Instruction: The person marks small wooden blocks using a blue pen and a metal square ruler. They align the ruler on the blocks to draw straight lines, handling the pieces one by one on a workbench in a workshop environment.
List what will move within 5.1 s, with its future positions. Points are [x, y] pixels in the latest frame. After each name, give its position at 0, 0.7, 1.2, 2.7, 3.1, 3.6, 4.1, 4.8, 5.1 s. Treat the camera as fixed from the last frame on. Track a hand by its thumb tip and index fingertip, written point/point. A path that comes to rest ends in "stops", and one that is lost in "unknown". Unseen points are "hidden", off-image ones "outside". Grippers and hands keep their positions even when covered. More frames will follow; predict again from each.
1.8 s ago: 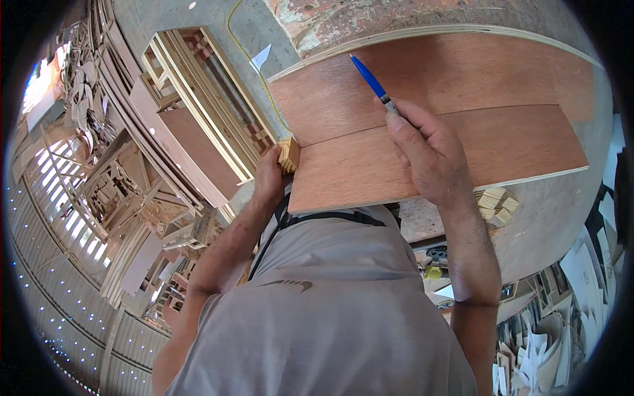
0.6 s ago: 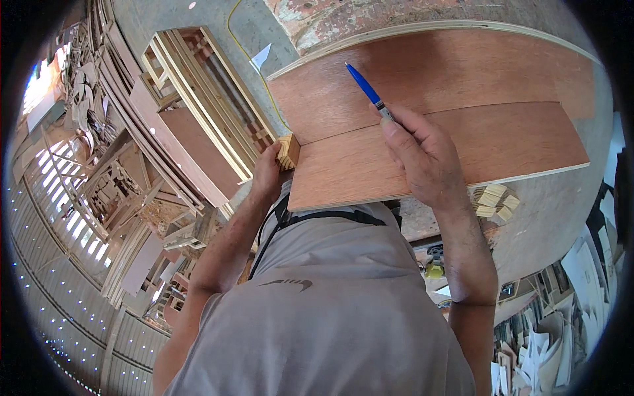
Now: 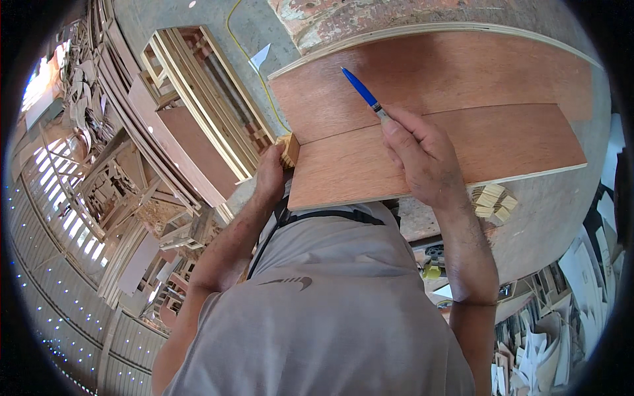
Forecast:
blue pen: [372, 102] [355, 115] [358, 117] [320, 125] [319, 129] [313, 135] [306, 142] [302, 135] [307, 140]
right hand: [390, 126]/[377, 121] [374, 134]/[363, 117] [376, 136]/[366, 118] [333, 127]/[344, 123] [339, 129]/[345, 129] [331, 126]/[328, 124] [310, 129]/[312, 126] stops

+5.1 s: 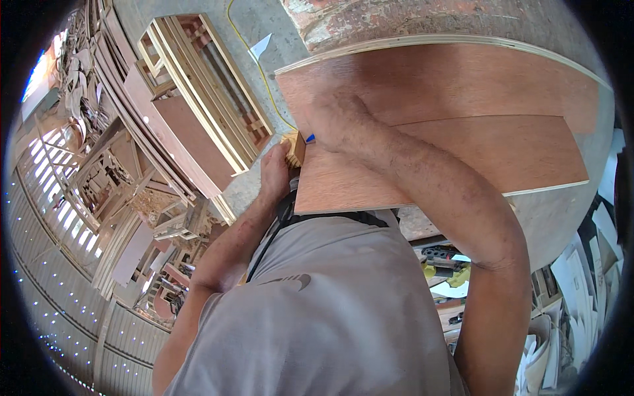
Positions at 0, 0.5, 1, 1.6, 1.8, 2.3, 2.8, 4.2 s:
blue pen: [311, 139] [314, 135] [311, 140] [420, 126] [445, 207] [396, 373] [316, 359] [353, 369]
small wooden block: [295, 149] [295, 150] [295, 149] [281, 161] [287, 172] [311, 231] [269, 255] [322, 325]
left hand: [286, 141]/[298, 142] [286, 141]/[298, 143] [285, 141]/[297, 144] [265, 143]/[304, 144] [265, 146]/[326, 151] [296, 202]/[367, 228] [243, 233]/[309, 263] [316, 333]/[354, 325]
right hand: [317, 123]/[318, 119] [320, 128]/[322, 119] [319, 123]/[320, 121] [439, 159]/[434, 132] [437, 243]/[440, 224] [376, 385]/[409, 366] [313, 359]/[321, 350] [339, 353]/[341, 367]

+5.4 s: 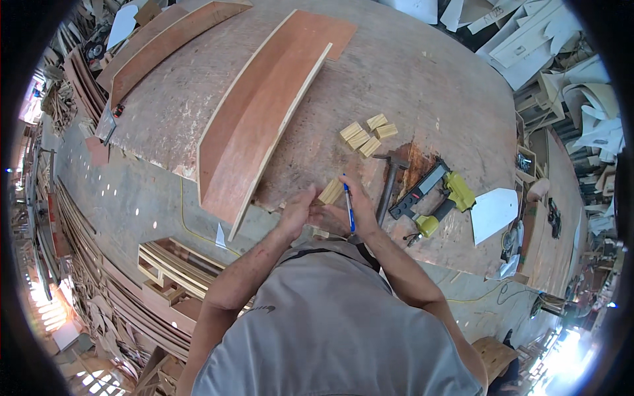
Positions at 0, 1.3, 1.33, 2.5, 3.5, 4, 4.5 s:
blue pen: [349, 204] [360, 196] [363, 196] [374, 206] [373, 192] [319, 194] [315, 112]
small wooden block: [332, 191] [315, 186] [315, 185] [317, 181] [326, 179] [331, 172] [331, 172]
small wooden block: [369, 147] [369, 147] [369, 147] [369, 147] [357, 179] stops
plywood panel assembly: [263, 107] [263, 107] [263, 107] [263, 107] [263, 107] [263, 107] [247, 91]
left hand: [313, 188]/[322, 191] [314, 188]/[315, 184] [314, 187]/[315, 184] [314, 182]/[315, 182] [334, 194]/[317, 176] [253, 250]/[256, 249] [210, 186]/[210, 174]
right hand: [328, 210]/[343, 178] [341, 189]/[346, 176] [345, 189]/[349, 178] [359, 195]/[360, 192] [362, 180]/[365, 179] [302, 190]/[309, 181] [296, 103]/[304, 103]

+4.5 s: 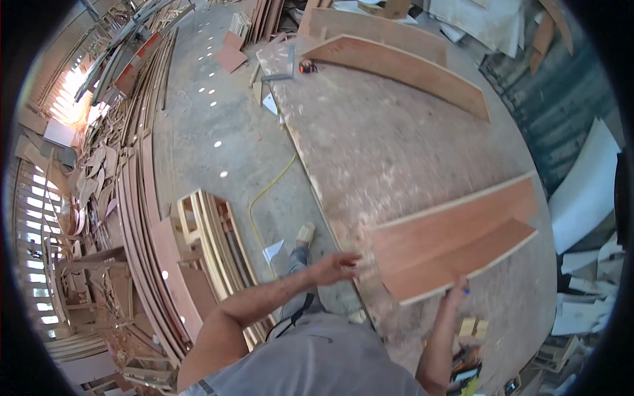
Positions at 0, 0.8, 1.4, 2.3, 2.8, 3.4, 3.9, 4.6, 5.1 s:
blue pen: [466, 290] [391, 361] [414, 342] [397, 363] stops
metal square ruler: [289, 65] [279, 83] [411, 328] [433, 335] stops
plywood panel assembly: [458, 241] [477, 289] stops
left hand: [355, 274]/[359, 258] [286, 106]/[279, 102] [369, 341]/[377, 337] [425, 323]/[430, 310] stops
right hand: [464, 273]/[464, 270] [402, 349]/[405, 352] [421, 331]/[429, 333] [402, 349]/[404, 344] [400, 348]/[403, 343] [400, 348]/[402, 344] [401, 348]/[403, 344] [397, 345]/[400, 341] [400, 346]/[408, 341]

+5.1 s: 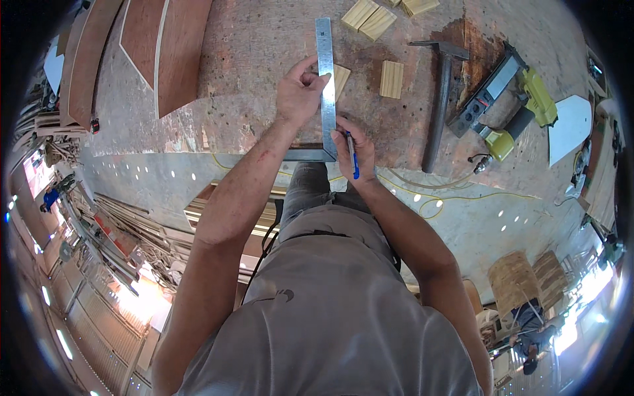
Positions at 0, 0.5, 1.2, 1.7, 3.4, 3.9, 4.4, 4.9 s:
blue pen: [353, 155] [355, 155] [357, 154] [358, 153] [365, 71] [367, 104] [364, 141] [338, 93]
small wooden block: [338, 81] [339, 81] [339, 80] [339, 79] [339, 79] [339, 79] [339, 79] [317, 76]
metal square ruler: [327, 89] [328, 90] [329, 90] [329, 90] [333, 90] [333, 90] [329, 88] [253, 142]
left hand: [327, 79]/[320, 61] [329, 80]/[321, 62] [329, 79]/[321, 62] [328, 79]/[325, 73] [333, 76]/[331, 75] [332, 76]/[328, 75] [327, 76]/[329, 75] [252, 143]/[254, 140]
right hand: [334, 135]/[336, 119] [337, 133]/[339, 119] [337, 134]/[338, 119] [337, 133]/[338, 119] [340, 76]/[338, 69] [343, 102]/[340, 96] [347, 122]/[360, 103] [319, 96]/[334, 55]

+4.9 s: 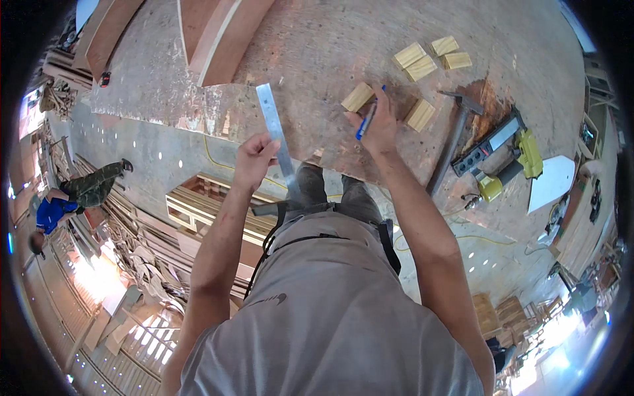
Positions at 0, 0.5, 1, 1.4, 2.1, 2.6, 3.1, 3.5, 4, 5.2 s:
blue pen: [369, 117] [426, 132] [394, 136] [403, 147] [398, 143] [400, 143] [398, 142] [398, 141] [400, 142] [412, 125]
small wooden block: [358, 97] [335, 88] stops
small wooden block: [420, 115] [416, 114] [389, 119] [392, 118] [388, 118] [386, 119] stops
metal square ruler: [277, 142] [288, 138] [366, 131] [371, 122] stops
left hand: [277, 143]/[278, 139] [285, 140]/[288, 133] [367, 123]/[369, 119] [376, 113]/[373, 106] [375, 116]/[373, 112] stops
right hand: [350, 115]/[375, 84] [410, 133]/[433, 105] [378, 137]/[409, 114] [396, 126]/[402, 121] [391, 120]/[397, 114] [390, 121]/[397, 114] [390, 120]/[397, 114] [390, 120]/[396, 114] [395, 121]/[402, 113] [395, 115]/[397, 108]

